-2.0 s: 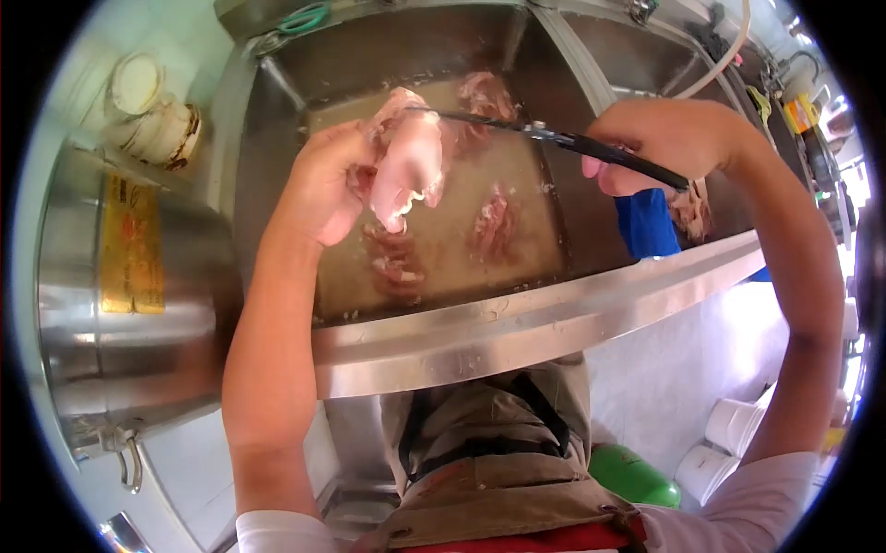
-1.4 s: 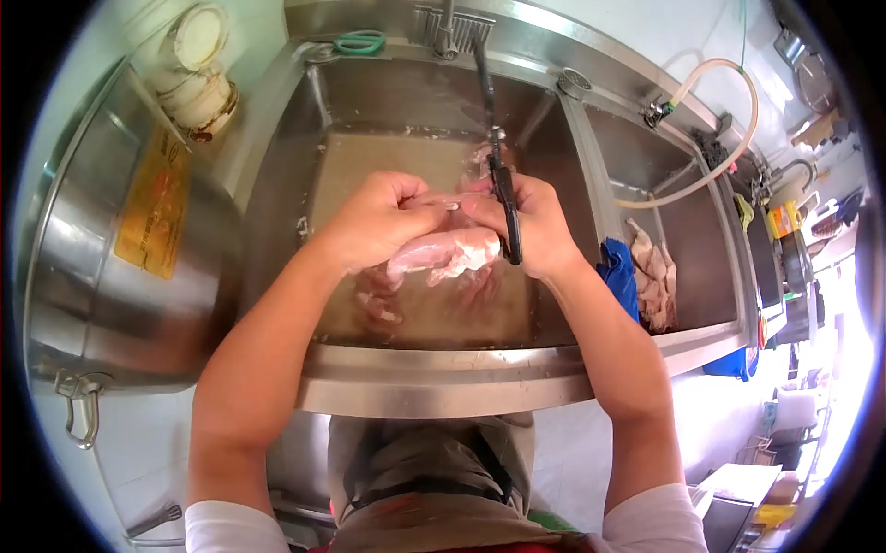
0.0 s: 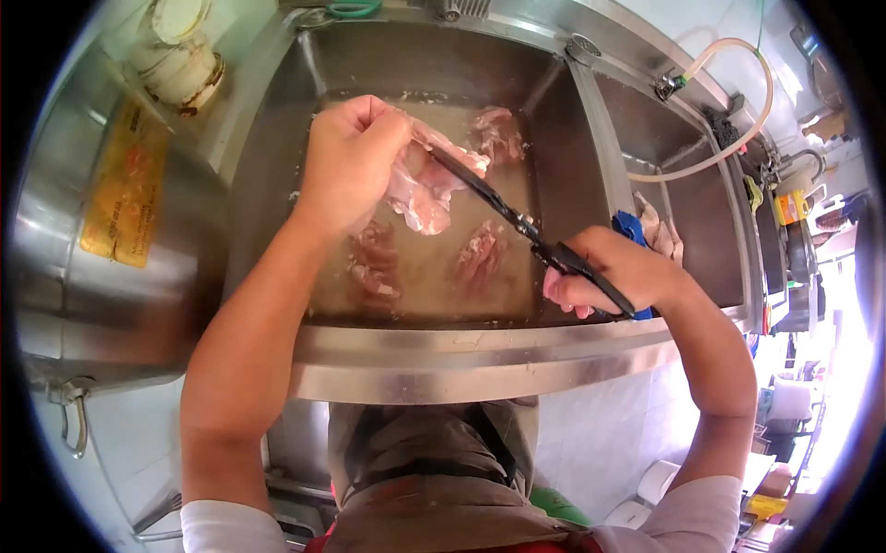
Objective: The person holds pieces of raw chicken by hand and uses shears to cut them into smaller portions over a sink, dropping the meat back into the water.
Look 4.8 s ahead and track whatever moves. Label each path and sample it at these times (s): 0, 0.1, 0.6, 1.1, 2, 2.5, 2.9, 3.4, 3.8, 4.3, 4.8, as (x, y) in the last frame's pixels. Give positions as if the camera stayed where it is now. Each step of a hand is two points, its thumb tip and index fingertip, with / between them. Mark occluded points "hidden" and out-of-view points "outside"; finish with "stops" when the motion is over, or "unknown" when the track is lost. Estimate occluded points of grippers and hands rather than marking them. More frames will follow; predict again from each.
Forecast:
black kitchen shears: (526, 228) (528, 224) (516, 225) (516, 217) (525, 182) (518, 141) (563, 117) (537, 139) (533, 191) (551, 162) (528, 172)
raw chicken piece: (426, 180) (432, 184) (428, 189) (426, 182) (437, 189) (472, 181) (522, 148) (490, 183) (472, 238) (455, 204) (372, 94)
left hand: (396, 129)/(397, 138) (403, 133)/(402, 143) (392, 141)/(389, 147) (379, 129)/(372, 147) (380, 126)/(377, 147) (412, 150)/(417, 163) (440, 255)/(437, 251) (454, 160)/(460, 175) (468, 167)/(500, 179) (447, 168)/(461, 174) (338, 74)/(359, 80)
right hand: (560, 293)/(578, 308) (559, 286)/(577, 302) (550, 287)/(578, 298) (533, 278)/(559, 294) (549, 277)/(539, 277) (515, 187)/(519, 184) (546, 166)/(542, 168) (522, 182)/(529, 170) (516, 228)/(505, 210) (514, 192)/(518, 173) (535, 226)/(565, 215)

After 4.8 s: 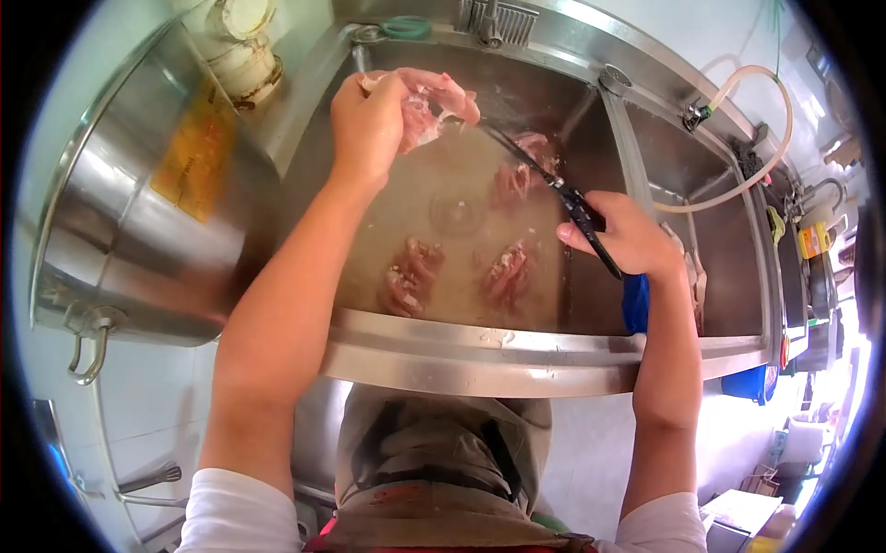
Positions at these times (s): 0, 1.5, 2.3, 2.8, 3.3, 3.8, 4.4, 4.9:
black kitchen shears: (558, 187) (552, 185) (551, 186) (553, 194) (564, 212) (545, 209) (532, 209) (545, 179)
raw chicken piece: (426, 105) (455, 126) (450, 123) (449, 124) (441, 235) (431, 152) (435, 148) (452, 149)
left hand: (398, 84)/(416, 92) (434, 109)/(469, 109) (427, 104)/(463, 107) (420, 107)/(443, 99) (443, 220)/(446, 223) (419, 139)/(417, 134) (417, 130)/(415, 122) (462, 134)/(469, 126)
right hand: (562, 235)/(591, 229) (560, 227)/(600, 223) (586, 226)/(593, 217) (580, 230)/(592, 227) (581, 232)/(589, 236) (563, 245)/(578, 242) (564, 245)/(570, 239) (587, 212)/(599, 203)

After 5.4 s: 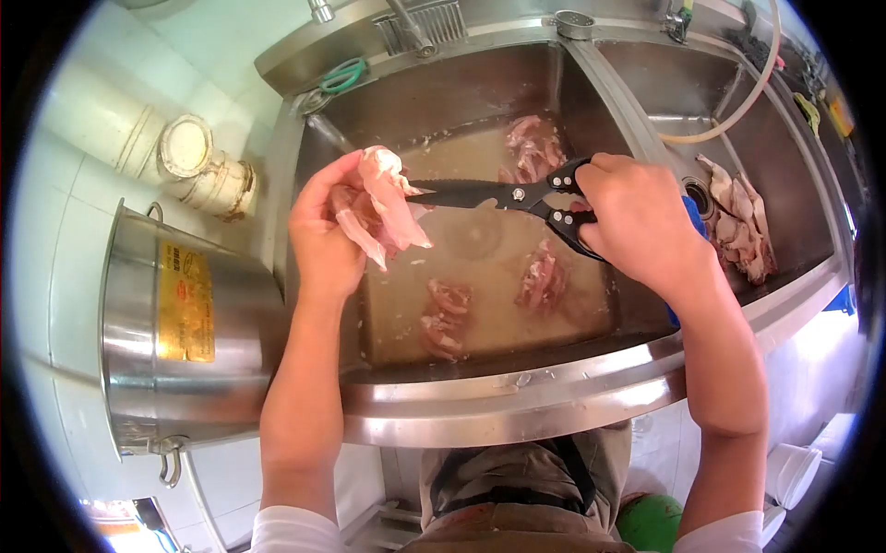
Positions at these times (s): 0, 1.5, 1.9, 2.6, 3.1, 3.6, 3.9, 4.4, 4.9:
black kitchen shears: (515, 195) (572, 121) (567, 147) (558, 263) (568, 263) (552, 258) (546, 259) (558, 257) (569, 255)
raw chicken piece: (379, 205) (507, 242) (488, 248) (419, 247) (418, 255) (446, 238) (453, 239) (450, 252) (448, 255)
left hand: (375, 190)/(360, 153) (521, 271)/(516, 228) (481, 267)/(504, 227) (396, 239)/(431, 216) (393, 246)/(448, 221) (397, 221)/(451, 221) (401, 226)/(460, 213) (403, 226)/(469, 220) (406, 239)/(459, 215)
right hand: (596, 209)/(602, 201) (522, 201)/(528, 188) (514, 200)/(518, 191) (596, 334)/(621, 332) (593, 329)/(641, 333) (579, 320)/(644, 325) (574, 322)/(649, 332) (599, 325)/(651, 325) (612, 321)/(667, 314)

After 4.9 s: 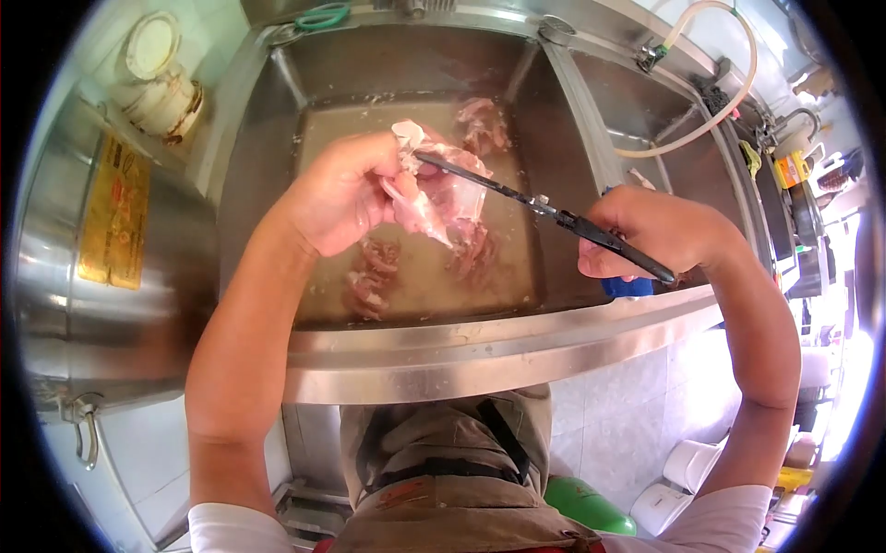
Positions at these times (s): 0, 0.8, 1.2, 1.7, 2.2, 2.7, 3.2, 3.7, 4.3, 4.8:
black kitchen shears: (544, 209) (536, 162) (480, 92) (520, 92) (525, 101) (546, 101) (562, 101) (512, 111) (526, 127) (532, 131)
raw chicken piece: (436, 187) (452, 158) (433, 144) (436, 147) (448, 169) (440, 169) (451, 165) (454, 205) (465, 209) (417, 159)
left hand: (402, 161)/(451, 153) (427, 168)/(439, 142) (451, 182)/(440, 140) (439, 179)/(441, 150) (443, 157)/(447, 175) (446, 150)/(461, 160) (455, 151)/(462, 150) (450, 197)/(429, 149) (445, 170)/(453, 157) (391, 122)/(388, 115)
right hand: (581, 269)/(624, 271) (530, 243)/(536, 233) (443, 152)/(445, 167) (466, 167)/(465, 164) (468, 170)/(464, 165) (467, 173)/(465, 171) (500, 165)/(499, 161) (477, 181)/(474, 188) (485, 150)/(470, 172) (525, 200)/(541, 198)

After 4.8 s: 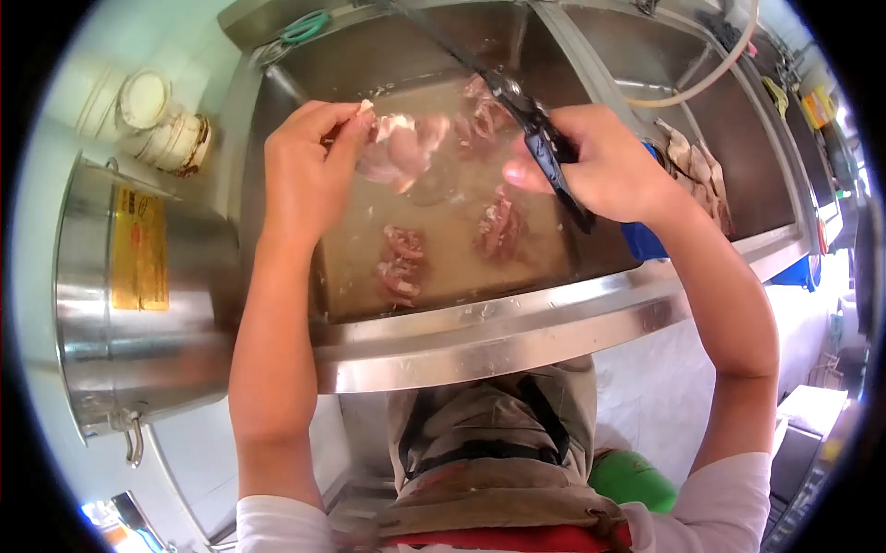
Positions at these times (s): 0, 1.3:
raw chicken piece: (399, 147) (390, 189)
right hand: (509, 167)/(536, 162) (609, 103)/(622, 61)

